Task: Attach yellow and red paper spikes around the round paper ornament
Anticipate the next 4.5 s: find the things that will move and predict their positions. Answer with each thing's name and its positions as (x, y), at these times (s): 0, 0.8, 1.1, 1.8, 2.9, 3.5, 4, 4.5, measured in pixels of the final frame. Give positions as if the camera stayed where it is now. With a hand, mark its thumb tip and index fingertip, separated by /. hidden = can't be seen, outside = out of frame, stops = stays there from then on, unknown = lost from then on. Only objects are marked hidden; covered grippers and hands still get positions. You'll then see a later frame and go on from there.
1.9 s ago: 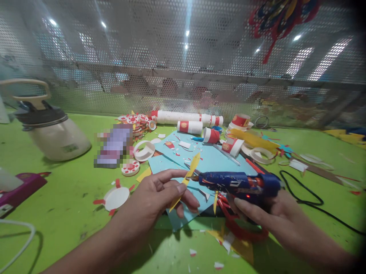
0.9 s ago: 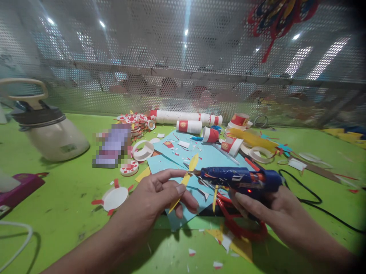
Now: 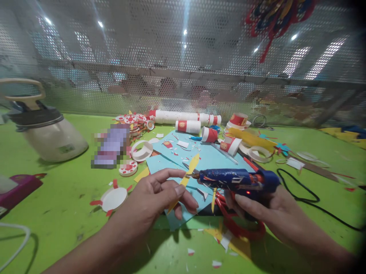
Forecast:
blue hot glue gun: (242, 180) (255, 172) (260, 169) (246, 179) (252, 179) (250, 175) (246, 177) (249, 157)
wide pointed yellow paper strip: (186, 180) (188, 181) (186, 181) (186, 187) (184, 188) (184, 188) (184, 189) (179, 177)
left hand: (188, 184)/(188, 178) (192, 187)/(182, 164) (190, 188)/(181, 163) (187, 194)/(191, 171) (185, 192)/(187, 167) (185, 194)/(190, 172) (186, 193)/(190, 172) (184, 185)/(176, 156)
right hand: (233, 196)/(233, 199) (246, 187)/(243, 194) (253, 185)/(247, 191) (239, 197)/(235, 200) (243, 198)/(239, 196) (242, 193)/(238, 193) (238, 194)/(235, 193) (240, 168)/(239, 169)

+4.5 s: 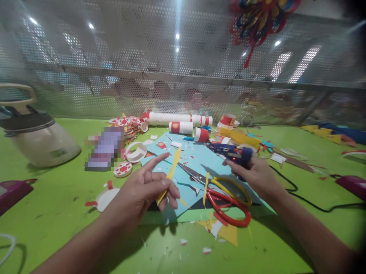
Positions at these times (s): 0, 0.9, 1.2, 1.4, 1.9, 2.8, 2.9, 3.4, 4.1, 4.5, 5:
blue hot glue gun: (234, 153) (214, 174) stops
wide pointed yellow paper strip: (170, 174) (157, 158) (159, 159) (162, 164) (167, 169) (176, 173) (178, 175) (182, 177) (178, 174) (176, 173) (180, 174)
thin yellow paper sliver: (184, 203) (184, 203) (184, 203) (184, 203) (181, 200) (183, 186) (181, 187) (177, 189) (177, 186) (181, 183) (186, 173)
left hand: (174, 179)/(168, 155) (162, 168)/(157, 153) (162, 168)/(158, 152) (166, 171)/(162, 155) (171, 175)/(167, 158) (180, 182)/(176, 166) (180, 183)/(175, 165) (179, 185)/(170, 164) (178, 181)/(170, 165) (178, 179)/(172, 172) (181, 183)/(176, 184)
right hand: (227, 163)/(227, 165) (186, 208)/(193, 213) (192, 205)/(194, 211) (193, 200)/(193, 207) (185, 207)/(189, 210) (183, 191)/(185, 197) (182, 191)/(182, 196) (177, 190)/(178, 198) (178, 193)/(177, 199) (181, 193)/(182, 200) (184, 181)/(184, 188)

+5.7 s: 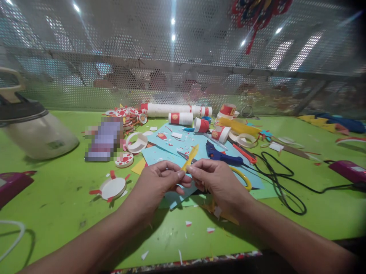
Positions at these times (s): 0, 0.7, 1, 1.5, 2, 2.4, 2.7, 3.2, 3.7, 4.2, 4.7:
wide pointed yellow paper strip: (187, 164) (187, 166) (187, 169) (188, 171) (189, 169) (191, 171) (191, 171) (191, 171) (193, 176) (191, 176) (191, 178)
left hand: (188, 172)/(182, 174) (188, 174)/(184, 177) (190, 176)/(186, 179) (188, 179)/(188, 178) (193, 172)/(188, 185) (192, 175)/(187, 186) (193, 175)/(187, 187) (193, 177)/(187, 188) (187, 178)/(188, 179) (188, 179)/(189, 181) (184, 178)/(187, 181)
right hand: (188, 168)/(190, 178) (189, 168)/(189, 176) (190, 168)/(191, 176) (191, 168)/(193, 177) (189, 173)/(190, 179) (195, 171)/(195, 174) (195, 170)/(197, 176) (199, 168)/(198, 172) (195, 169)/(201, 179) (190, 172)/(197, 184) (193, 170)/(198, 180)

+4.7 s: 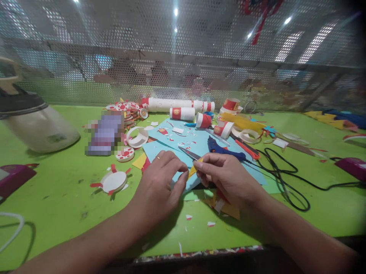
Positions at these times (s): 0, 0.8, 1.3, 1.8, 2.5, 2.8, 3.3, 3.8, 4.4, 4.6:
wide pointed yellow paper strip: (192, 172) (188, 184) (189, 178) (187, 172) (185, 176) (186, 171) (185, 165) (184, 167) (187, 174) (185, 171)
left hand: (185, 172)/(188, 176) (191, 171)/(189, 183) (197, 179)/(189, 185) (191, 176)/(186, 181) (189, 177)/(186, 182) (186, 168)/(183, 164) (194, 173)/(193, 170) (193, 172)/(194, 170) (192, 176)/(194, 178) (191, 175)/(195, 176)
right hand: (194, 164)/(199, 174) (194, 163)/(201, 175) (195, 163)/(201, 175) (208, 158)/(204, 158) (200, 177)/(197, 181) (199, 172)/(198, 179) (196, 172)/(197, 178) (195, 174)/(196, 180) (197, 176)/(198, 179) (196, 177)/(197, 182)

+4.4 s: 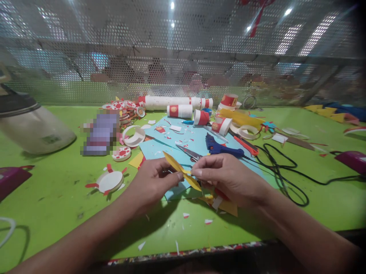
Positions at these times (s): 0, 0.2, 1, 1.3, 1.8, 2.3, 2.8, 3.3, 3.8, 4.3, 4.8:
wide pointed yellow paper strip: (182, 172) (180, 170) (180, 169) (180, 169) (180, 167) (177, 168) (177, 167) (176, 164) (179, 165) (178, 172) (184, 177)
left hand: (187, 174)/(190, 176) (186, 173)/(190, 174) (186, 170)/(188, 176) (185, 167)/(184, 176) (185, 167)/(183, 178) (179, 162)/(177, 175) (184, 165)/(179, 178) (187, 168)/(181, 179) (178, 158)/(173, 171) (172, 155)/(181, 169) (187, 168)/(181, 181)
right hand: (192, 174)/(193, 177) (192, 175)/(192, 180) (190, 175)/(192, 181) (193, 174)/(192, 176) (189, 176)/(191, 184) (189, 177)/(188, 180) (187, 175)/(190, 184) (186, 175)/(189, 185) (190, 172)/(187, 171) (208, 166)/(197, 165) (212, 155)/(209, 143)

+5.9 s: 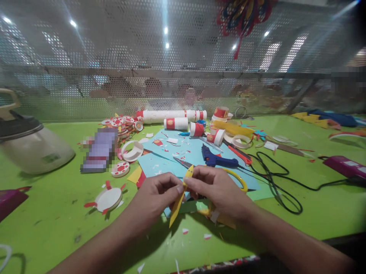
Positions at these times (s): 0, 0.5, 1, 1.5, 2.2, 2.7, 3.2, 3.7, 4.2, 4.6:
wide pointed yellow paper strip: (181, 196) (183, 197) (179, 188) (185, 194) (187, 199) hidden hidden hidden hidden hidden
left hand: (188, 185)/(186, 196) (188, 188)/(184, 198) (180, 181)/(181, 184) (189, 189)/(191, 188) (184, 187)/(187, 192) (175, 178)/(166, 189) (178, 178)/(167, 197) (134, 152)/(136, 173) (163, 173)/(164, 177) (167, 189)/(164, 194)
right hand: (186, 178)/(190, 188) (195, 164)/(193, 177) (190, 179)/(190, 179) (187, 187)/(188, 186) (187, 187)/(191, 188) unknown

